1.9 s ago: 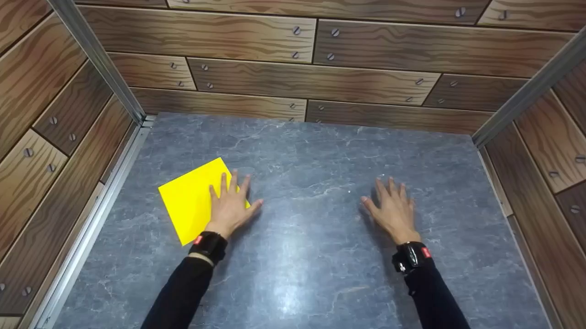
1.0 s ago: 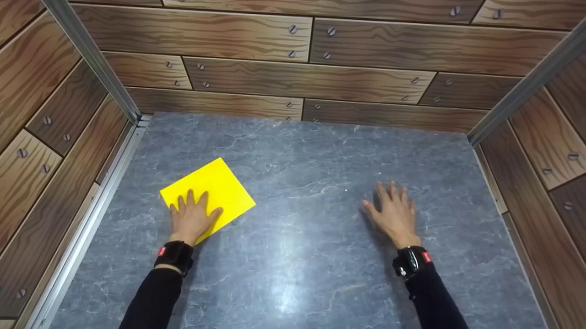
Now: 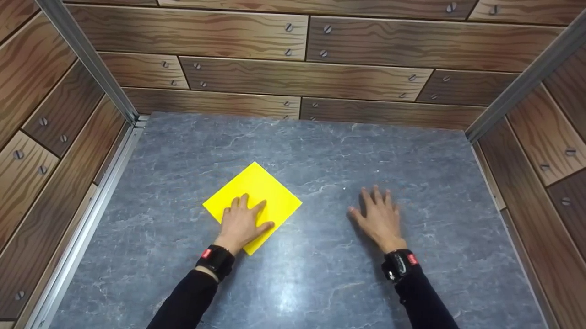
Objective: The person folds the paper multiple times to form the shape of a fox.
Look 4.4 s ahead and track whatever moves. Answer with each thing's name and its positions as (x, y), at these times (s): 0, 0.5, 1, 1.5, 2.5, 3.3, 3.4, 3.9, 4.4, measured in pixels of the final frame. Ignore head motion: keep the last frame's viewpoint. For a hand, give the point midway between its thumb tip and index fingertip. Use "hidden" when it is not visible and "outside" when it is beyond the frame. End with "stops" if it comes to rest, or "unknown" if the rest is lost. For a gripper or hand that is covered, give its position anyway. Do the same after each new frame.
yellow sheet of paper: (253, 203) (253, 205) (254, 207) (255, 207) (265, 212) (309, 214) stops
left hand: (279, 215) (263, 211) (263, 215) (265, 214) (275, 216) (297, 224) unknown
right hand: (363, 201) (309, 205) (296, 207) (296, 208) (314, 198) (360, 205) (361, 206) (347, 210) (335, 219)

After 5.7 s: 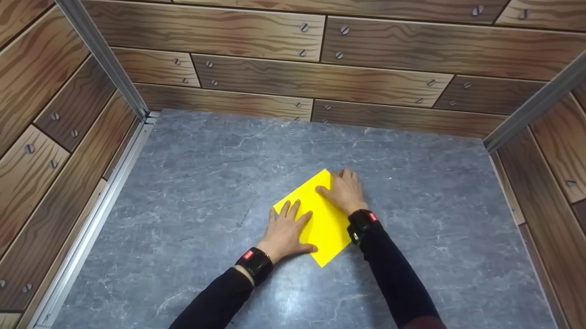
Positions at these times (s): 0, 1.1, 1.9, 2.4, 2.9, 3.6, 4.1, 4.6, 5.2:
right hand: (333, 185) (329, 179) (334, 205) (336, 215) (336, 216) (338, 224) (336, 235) (335, 242) (338, 244)

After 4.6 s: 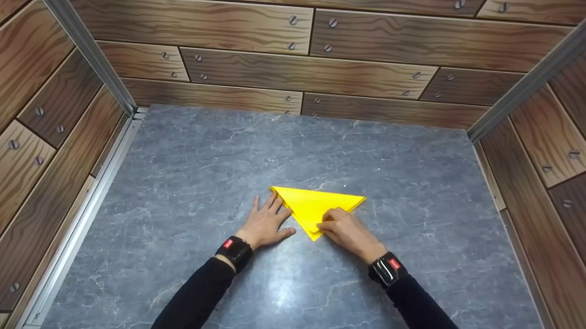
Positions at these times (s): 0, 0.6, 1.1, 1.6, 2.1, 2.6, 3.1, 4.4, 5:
right hand: (327, 232) (329, 234) (327, 233) (328, 236) (329, 237) (327, 236) (319, 225) (315, 220) (316, 220)

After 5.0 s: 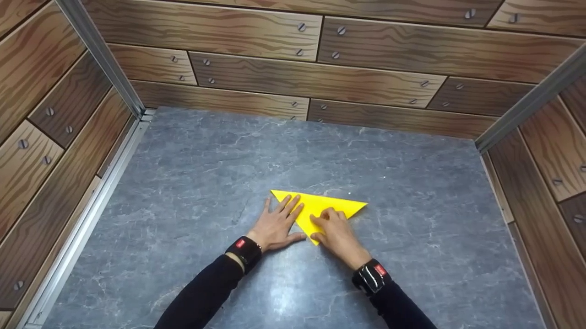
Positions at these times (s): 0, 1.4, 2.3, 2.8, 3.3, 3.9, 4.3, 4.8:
left hand: (313, 222) (296, 205) (309, 219) stops
right hand: (319, 227) (318, 228) (321, 230) (321, 230) (321, 231) (317, 207) (310, 202) (312, 201)

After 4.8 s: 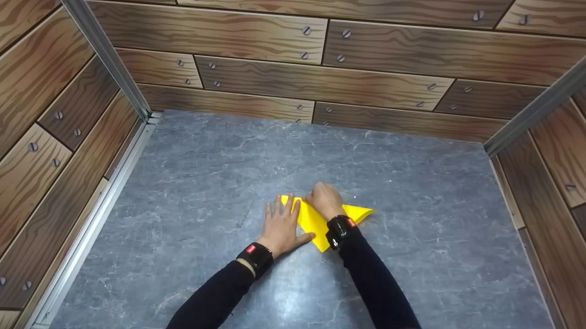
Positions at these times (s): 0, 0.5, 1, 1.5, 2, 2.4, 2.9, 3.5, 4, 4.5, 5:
yellow sheet of paper: (316, 219) (320, 217) (323, 218) (324, 218) (324, 218) (324, 217) (324, 218) (327, 227) (333, 228) (330, 227) (326, 227)
right hand: (316, 204) (326, 205) (344, 209) (362, 212) (377, 213) (385, 216) (379, 210) (349, 222) stops

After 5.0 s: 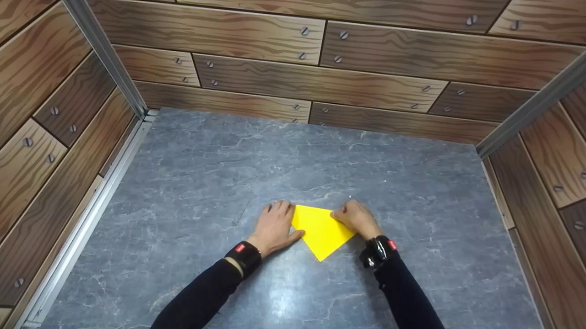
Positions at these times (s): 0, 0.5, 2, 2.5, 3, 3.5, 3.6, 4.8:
right hand: (344, 221) (344, 220) (329, 213) (346, 217) (360, 219) (376, 222) (379, 222) (343, 218)

